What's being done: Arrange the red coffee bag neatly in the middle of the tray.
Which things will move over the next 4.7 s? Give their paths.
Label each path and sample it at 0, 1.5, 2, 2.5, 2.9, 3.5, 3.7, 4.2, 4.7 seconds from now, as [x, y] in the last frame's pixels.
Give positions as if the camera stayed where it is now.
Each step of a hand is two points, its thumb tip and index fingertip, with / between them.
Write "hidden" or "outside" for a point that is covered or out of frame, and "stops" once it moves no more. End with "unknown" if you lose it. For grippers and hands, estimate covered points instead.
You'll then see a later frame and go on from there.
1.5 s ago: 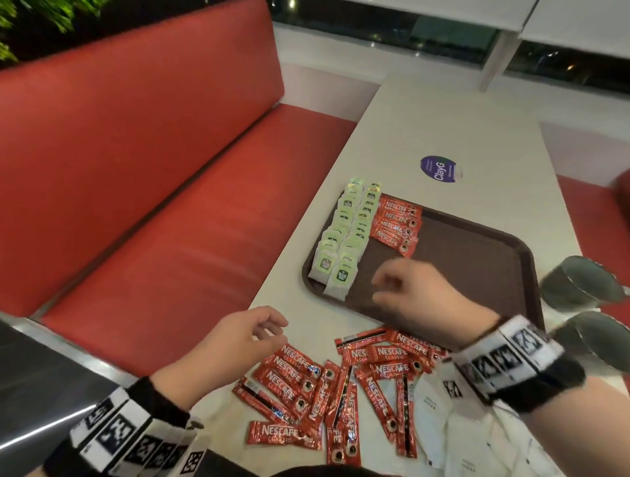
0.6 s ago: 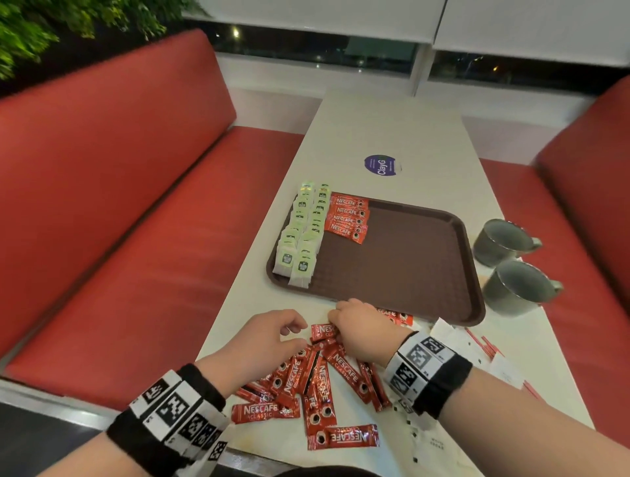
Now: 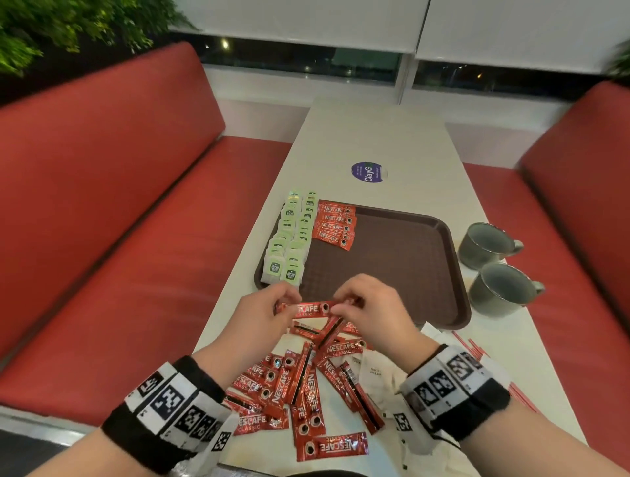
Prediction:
red Nescafe sachet: [333, 326] [337, 311] [324, 261] [321, 225] [330, 245] stops
red Nescafe sachet: [309, 309] [326, 282] [309, 268] [296, 248] [274, 254] [278, 257] [286, 262] [329, 243] [331, 243]
left hand: [295, 305]/[304, 306] [316, 302]/[319, 296] [322, 281]/[319, 277] [291, 264]/[294, 262] [263, 272]/[267, 270] [274, 277]/[277, 269] [283, 282]/[288, 272] [265, 283]/[253, 276] [254, 293]/[246, 284]
right hand: [330, 305]/[333, 301] [348, 317]/[355, 319] [320, 283]/[322, 285] [331, 240]/[333, 238] [345, 249]/[345, 249] [323, 233]/[326, 239] [300, 259]/[301, 259] [350, 249]/[348, 250] [345, 246]/[348, 244]

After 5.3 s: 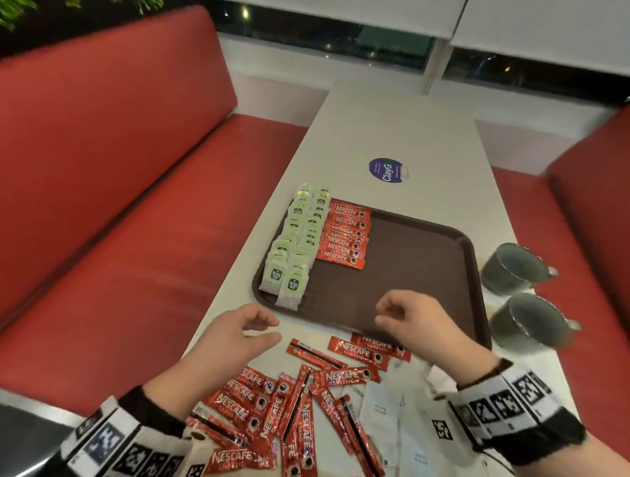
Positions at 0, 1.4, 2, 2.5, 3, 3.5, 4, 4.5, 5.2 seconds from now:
red Nescafe sachet: [358, 353] [367, 357] [377, 337] [364, 269] [335, 261] [336, 258] [337, 254] [337, 254] hidden
red Nescafe sachet: [315, 356] [340, 357] [304, 321] [278, 303] [267, 293] [283, 279] [324, 292] [342, 262] [336, 270]
left hand: [279, 333]/[278, 326] [326, 346]/[333, 348] [293, 323]/[298, 319] [267, 309]/[262, 304] [254, 296]/[248, 293] [260, 298]/[266, 289] [286, 302]/[301, 299] [258, 309]/[269, 302] [239, 321]/[249, 316]
right hand: [374, 316]/[374, 310] [393, 356]/[374, 345] [390, 340]/[385, 341] [378, 272]/[375, 273] [350, 256]/[343, 258] [319, 244]/[319, 262] [348, 284]/[348, 283] [365, 269]/[366, 272] [355, 260]/[359, 265]

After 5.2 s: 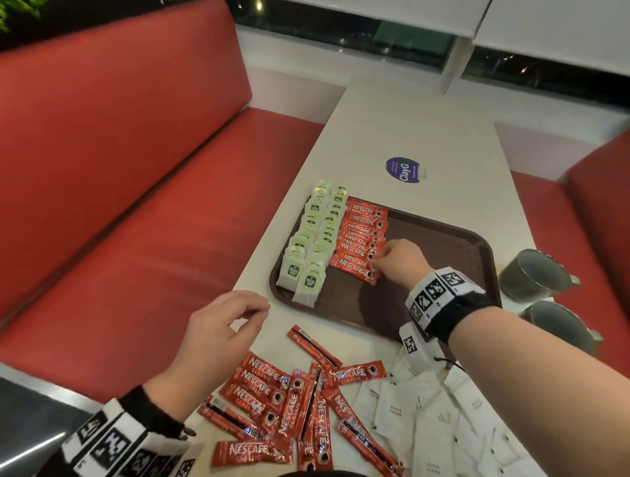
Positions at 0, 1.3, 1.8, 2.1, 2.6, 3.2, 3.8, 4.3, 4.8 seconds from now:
red Nescafe sachet: [355, 373] [372, 289] [349, 267] [348, 267] hidden hidden hidden hidden hidden
red Nescafe sachet: [314, 347] [277, 341] [244, 335] [256, 328] [278, 314] [350, 266] [351, 271] stops
red Nescafe sachet: hidden hidden hidden hidden hidden hidden [247, 407] [259, 415] [269, 421]
red Nescafe sachet: [231, 421] [231, 421] [231, 421] [231, 421] [231, 421] [231, 421] [231, 421] [231, 421] [269, 444]
left hand: [261, 315]/[272, 311] [266, 326]/[276, 331] [241, 335]/[257, 311] [254, 323]/[263, 298] [272, 311]/[270, 288] [274, 306]/[275, 293] [246, 319]/[246, 309] [276, 395]/[282, 374] [261, 446]/[284, 402]
right hand: [374, 259]/[378, 264] [384, 297]/[383, 297] [360, 276]/[360, 278] [364, 269]/[359, 269] [312, 278]/[317, 291] [369, 282]/[366, 286] [368, 270]/[372, 271] [358, 403]/[355, 382] outside/[307, 426]

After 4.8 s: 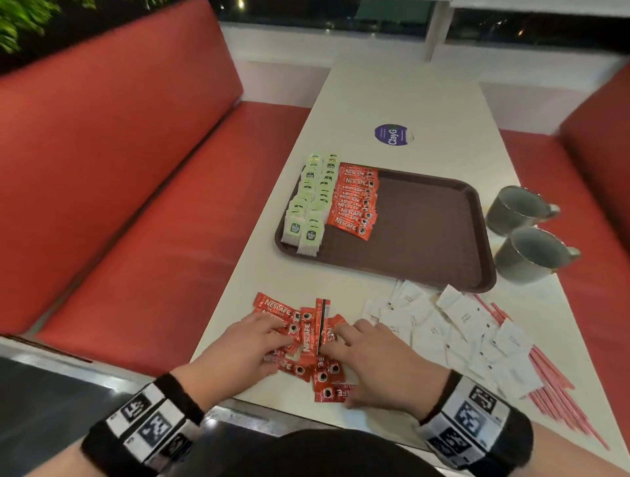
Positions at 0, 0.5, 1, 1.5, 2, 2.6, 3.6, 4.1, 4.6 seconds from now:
red Nescafe sachet: hidden hidden hidden hidden [327, 286] [357, 280] [344, 222] [341, 222] [349, 225]
red Nescafe sachet: [322, 325] [336, 300] [346, 286] [353, 282] [344, 284] [308, 260] [278, 250] [252, 250] [271, 253]
red Nescafe sachet: [308, 334] [324, 311] [324, 318] [323, 326] [323, 333] stops
red Nescafe sachet: [333, 393] [342, 349] [349, 352] stops
red Nescafe sachet: [374, 359] [375, 358] [375, 356] [375, 366] [367, 380] [367, 380] hidden hidden hidden
red Nescafe sachet: [285, 346] hidden hidden hidden hidden [284, 326] stops
red Nescafe sachet: [287, 365] hidden hidden hidden hidden [260, 345] stops
left hand: [281, 366]/[297, 332] [308, 324]/[316, 310] [347, 300]/[342, 286] [350, 300]/[346, 283] [331, 292]/[336, 279] [324, 264]/[325, 250] [278, 257]/[279, 260] [250, 255]/[253, 261] [277, 239]/[288, 248]
right hand: [338, 398]/[317, 344] [351, 354]/[345, 327] [389, 360]/[384, 334] [406, 358]/[400, 333] [397, 344]/[394, 326] [370, 279]/[366, 276] [357, 228]/[357, 229] [356, 216]/[349, 222] [288, 241]/[286, 237]

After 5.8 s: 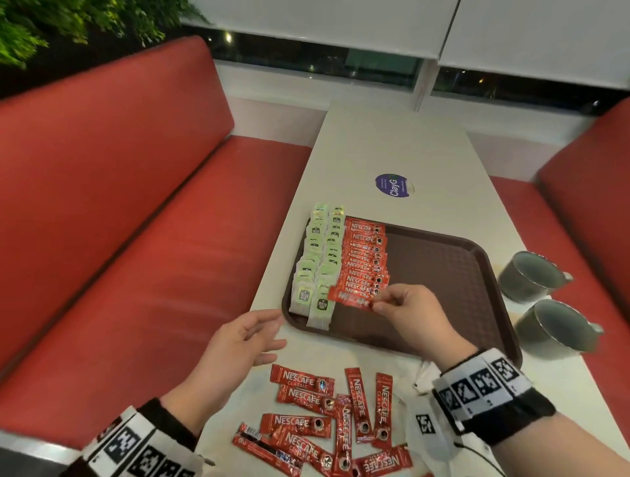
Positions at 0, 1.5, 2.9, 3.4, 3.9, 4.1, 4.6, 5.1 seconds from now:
red Nescafe sachet: [383, 410] hidden [384, 379] [388, 389] [363, 308] [359, 303] [361, 313] [361, 313]
red Nescafe sachet: [302, 380] [309, 376] [331, 340] [348, 322] [314, 305] [306, 320] [319, 313] [361, 312]
red Nescafe sachet: [358, 404] [359, 400] [371, 405] stops
left hand: [277, 323]/[284, 312] [298, 377]/[310, 362] [358, 365]/[357, 370] [372, 345]/[360, 364] [320, 317]/[324, 326] [300, 323]/[314, 324] [305, 322]/[317, 320] [305, 353]/[308, 341]
right hand: [372, 305]/[370, 307] [359, 405]/[367, 376] [374, 346]/[361, 330] [364, 351]/[356, 314] [381, 317]/[384, 322] [373, 307]/[382, 311] [359, 279]/[366, 295] [390, 317]/[390, 322]

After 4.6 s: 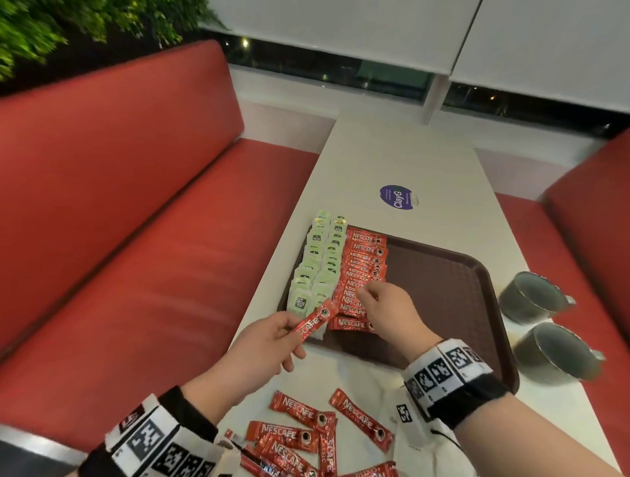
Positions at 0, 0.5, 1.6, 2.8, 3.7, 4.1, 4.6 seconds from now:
red Nescafe sachet: [314, 321] [357, 321] [350, 324] [350, 324] hidden hidden hidden
red Nescafe sachet: [361, 420] [361, 420] [353, 406] [349, 329] [365, 327] stops
red Nescafe sachet: [301, 411] [301, 411] [306, 407] [325, 336] [360, 336] stops
left hand: [298, 330]/[310, 328] [296, 362]/[301, 349] [285, 391]/[305, 373] [306, 336]/[310, 337] [341, 321]/[343, 318] [341, 316]/[343, 316] [346, 325]/[342, 319]
right hand: [356, 289]/[362, 306] [386, 330]/[385, 335] [376, 410]/[370, 404] [360, 326]/[368, 327] [380, 317]/[381, 323] [382, 306]/[380, 302] [371, 301]/[368, 287]

